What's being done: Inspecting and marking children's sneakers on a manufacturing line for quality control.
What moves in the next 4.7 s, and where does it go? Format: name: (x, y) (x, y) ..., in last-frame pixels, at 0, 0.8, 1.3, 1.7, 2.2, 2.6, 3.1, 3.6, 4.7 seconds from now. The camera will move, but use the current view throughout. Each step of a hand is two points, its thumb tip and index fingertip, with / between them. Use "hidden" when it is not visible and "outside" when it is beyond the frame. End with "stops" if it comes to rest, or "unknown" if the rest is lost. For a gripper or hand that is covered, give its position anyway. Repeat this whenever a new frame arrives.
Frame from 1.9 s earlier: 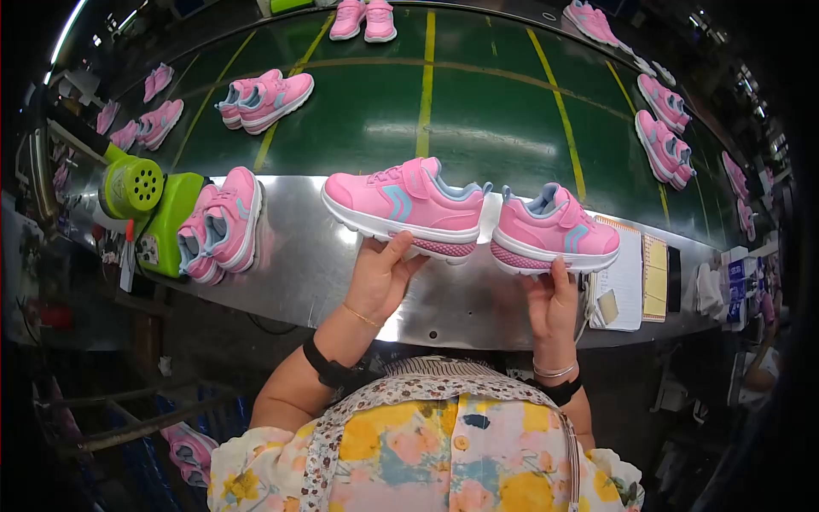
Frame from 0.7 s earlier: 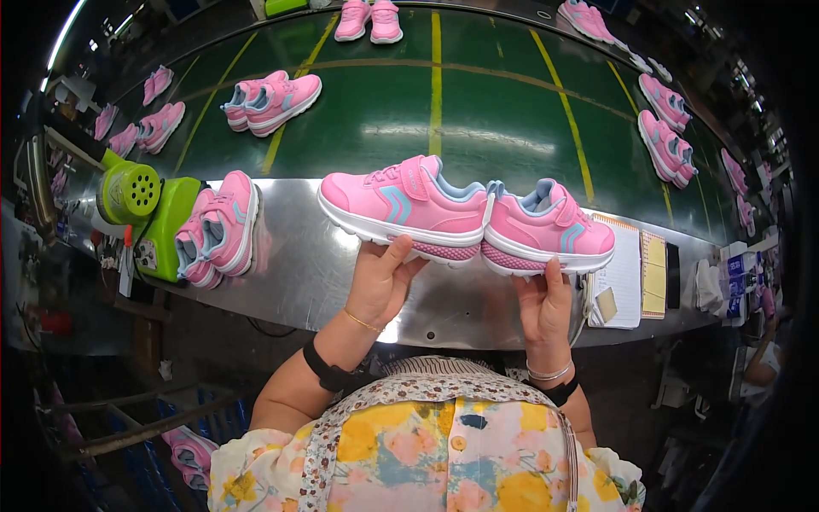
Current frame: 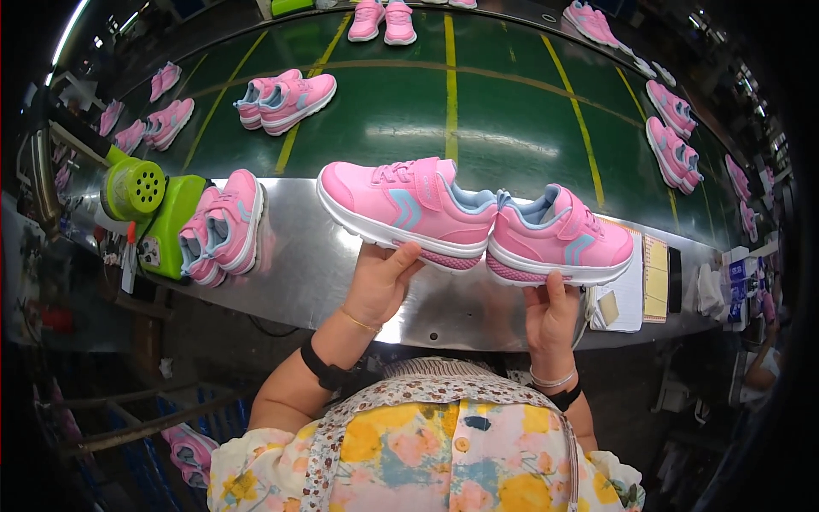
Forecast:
pink sneaker (left foot): (407, 211) (455, 231) (455, 246) (451, 247) (449, 251) (455, 257) (451, 260) (451, 261) (232, 220)
pink sneaker (right foot): (558, 241) (521, 249) (526, 263) (521, 261) (518, 264) (530, 272) (531, 276) (529, 280) (275, 241)
pink sneaker (left foot): (201, 236) (201, 236) (201, 236) (201, 236) (201, 236) (201, 236) (201, 236) (201, 236) (137, 234)
pink sneaker (right foot): (235, 223) (235, 223) (235, 223) (235, 223) (235, 223) (235, 223) (235, 223) (235, 223) (173, 224)
left hand: (416, 243)/(405, 210) (421, 236)/(460, 233) (414, 238)/(460, 236) (401, 239)/(458, 240) (394, 243)/(454, 240) (400, 256)/(455, 243) (406, 260)/(455, 244) (398, 264)/(442, 246) (114, 257)/(100, 247)
right hand: (557, 271)/(558, 247) (551, 268)/(522, 252) (564, 275)/(504, 254) (554, 268)/(491, 250) (551, 272)/(489, 253) (567, 289)/(498, 262) (571, 296)/(504, 268) (563, 297)/(506, 269) (236, 251)/(259, 232)

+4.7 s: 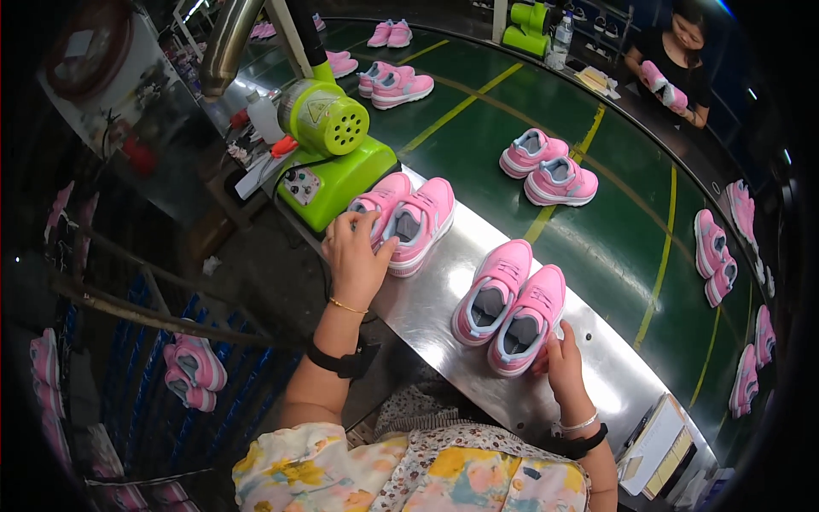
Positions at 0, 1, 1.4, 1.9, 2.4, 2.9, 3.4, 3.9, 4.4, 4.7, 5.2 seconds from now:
pink sneaker (right foot): (529, 320) (512, 298) stops
pink sneaker (left foot): (377, 207) (606, 364) (597, 372) (597, 369) (612, 363) (611, 352) (613, 355) (616, 357) (617, 359) (618, 357) (603, 353)
pink sneaker (right foot): (420, 227) (619, 387) (614, 388) (615, 386) (636, 387) (637, 379) (640, 380) (643, 382) (644, 385) (646, 383) (623, 377)
left hand: (398, 244)/(383, 219) (604, 425)/(616, 407) (604, 381)/(628, 368) (598, 383)/(618, 345) (597, 392)/(617, 352) (595, 385)/(606, 342) unknown
right hand: (549, 337)/(556, 325) (626, 410)/(643, 390) (626, 402)/(638, 373) (621, 402)/(644, 380) (622, 410)/(654, 395) (616, 406)/(646, 388) unknown

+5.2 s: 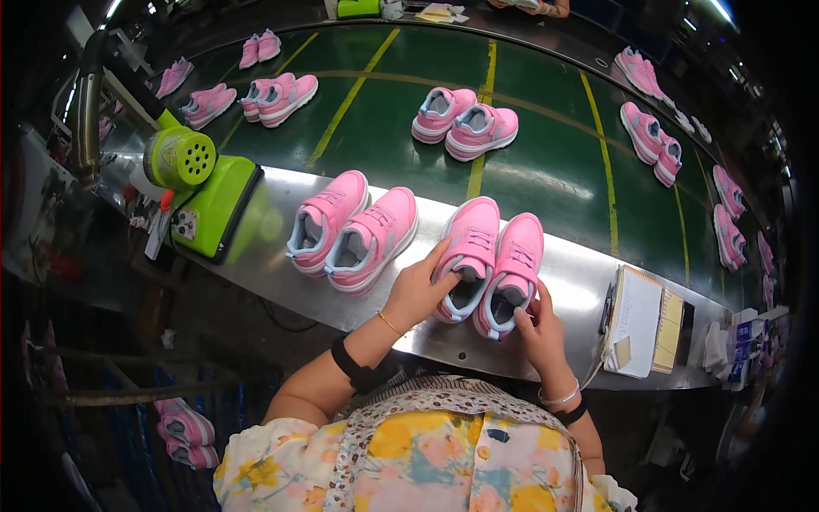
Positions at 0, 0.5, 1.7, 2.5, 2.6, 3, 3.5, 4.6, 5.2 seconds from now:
pink sneaker (left foot): (326, 220) (258, 194) (247, 201) stops
pink sneaker (right foot): (374, 238) (286, 207) (272, 222) stops
pink sneaker (left foot): (467, 256) (319, 224) stops
pink sneaker (right foot): (512, 274) (363, 234) stops
pink sneaker (left foot): (442, 114) (442, 114) (442, 114) (473, 246) (469, 246) (468, 248) (475, 248) hidden (471, 251)
pink sneaker (right foot): (481, 132) (481, 132) (481, 132) (529, 256) (526, 257) (525, 259) (529, 260) (519, 261) (525, 265)
left hand: (460, 279)/(447, 238) (292, 222)/(285, 209) (441, 266)/(437, 251) (462, 296)/(447, 236) (460, 296)/(444, 237) (453, 292)/(440, 237) (457, 295)/(446, 240) unknown
right hand: (514, 312)/(537, 280) (429, 202)/(432, 184) (545, 288)/(555, 268) (504, 313)/(540, 269) stops

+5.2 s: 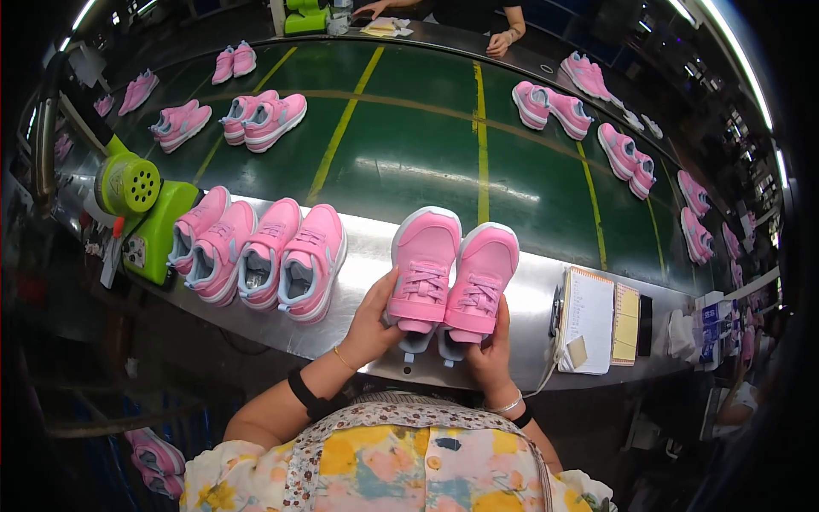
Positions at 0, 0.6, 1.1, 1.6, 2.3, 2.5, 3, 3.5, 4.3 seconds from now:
pink sneaker (left foot): (422, 274) (419, 274) (423, 272) (417, 271) (410, 273) (422, 275) (417, 276) (360, 294) (360, 294)
pink sneaker (right foot): (481, 288) (478, 285) (483, 285) (478, 285) (472, 284) (481, 287) (469, 286) (415, 293) (415, 293)
pink sneaker (left foot): (248, 116) (248, 116) (248, 116) (248, 116) (248, 116) (248, 116) (248, 116) (248, 116) (533, 131)
pink sneaker (right foot): (275, 123) (275, 123) (275, 123) (275, 123) (275, 123) (275, 123) (275, 123) (256, 96) (522, 180)
left hand: (411, 324)/(395, 266) (408, 323)/(388, 265) (414, 321)/(397, 262) (421, 327)/(400, 265) (406, 325)/(384, 264) (402, 331)/(384, 268) (391, 334)/(371, 272) (263, 159)/(264, 128) (453, 208)/(431, 182)
right hand: (463, 335)/(499, 291) (460, 335)/(496, 291) (465, 334)/(501, 289) (468, 338)/(499, 291) (456, 338)/(491, 288) (455, 341)/(491, 291) (454, 345)/(489, 293) (446, 318)/(452, 295) (492, 309)/(513, 280)

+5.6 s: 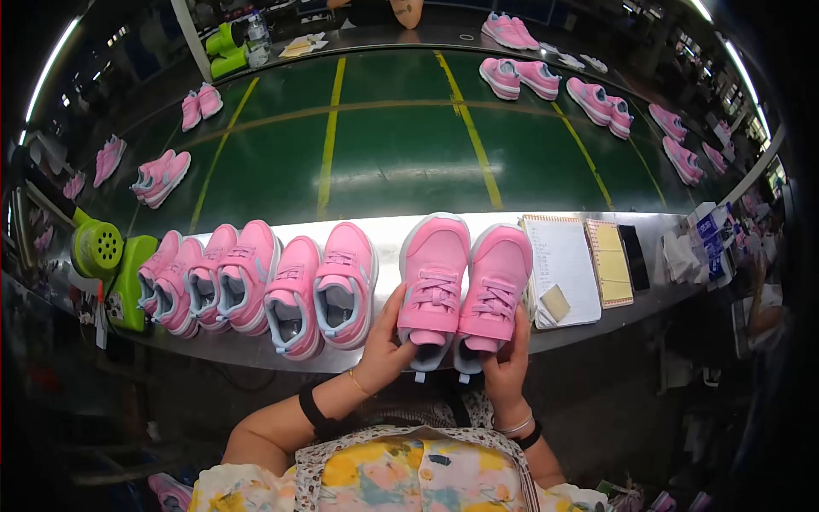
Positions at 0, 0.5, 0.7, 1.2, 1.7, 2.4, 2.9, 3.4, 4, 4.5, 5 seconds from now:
pink sneaker (left foot): (433, 287) (422, 292) (426, 289) (424, 292) (423, 293) (422, 293) hidden hidden (427, 285) (417, 293) (419, 275)
pink sneaker (right foot): (494, 294) (487, 303) (492, 305) (493, 305) (495, 303) (493, 307) (499, 297) (513, 308) (504, 297) (498, 301) (490, 285)
right hand: (482, 340)/(517, 304) (469, 347)/(505, 311) (469, 351)/(507, 314) (469, 351)/(509, 315) (471, 350)/(510, 315) (472, 352)/(509, 318) (477, 343)/(512, 310) (488, 374)/(524, 334) (519, 330)/(506, 307) (522, 320)/(489, 301) (499, 328)/(511, 290)

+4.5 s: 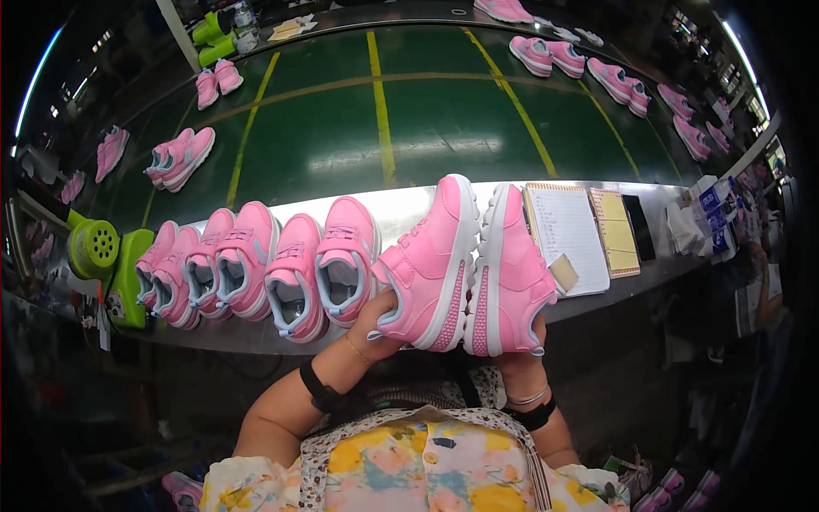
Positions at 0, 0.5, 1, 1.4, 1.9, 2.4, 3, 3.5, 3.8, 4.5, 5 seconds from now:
pink sneaker (left foot): (429, 265) (431, 246) (429, 266) (427, 264) (425, 262) (424, 259) (440, 244) hidden hidden hidden hidden
pink sneaker (right foot): (511, 274) (501, 257) (512, 272) (514, 268) (510, 269) (509, 267) (521, 260) (448, 247) hidden hidden hidden
black thread snips: hidden hidden hidden hidden hidden hidden hidden (516, 234) (532, 225) (528, 294) (521, 296)
left hand: (407, 287)/(430, 273) (418, 297)/(408, 241) (406, 291)/(427, 277) (407, 289)/(429, 275) (402, 287)/(424, 270) (396, 286)/(415, 269) (482, 306)/(454, 231) (420, 260)/(422, 224) unknown
right hand: (537, 293)/(503, 274) (514, 301)/(526, 261) (538, 300)/(511, 272) (533, 296)/(505, 270) (522, 297)/(504, 271) (516, 306)/(513, 275) (534, 299)/(511, 263) (518, 256)/(525, 251) (548, 254)/(540, 240) (527, 323)/(538, 297) (524, 321)/(533, 299)

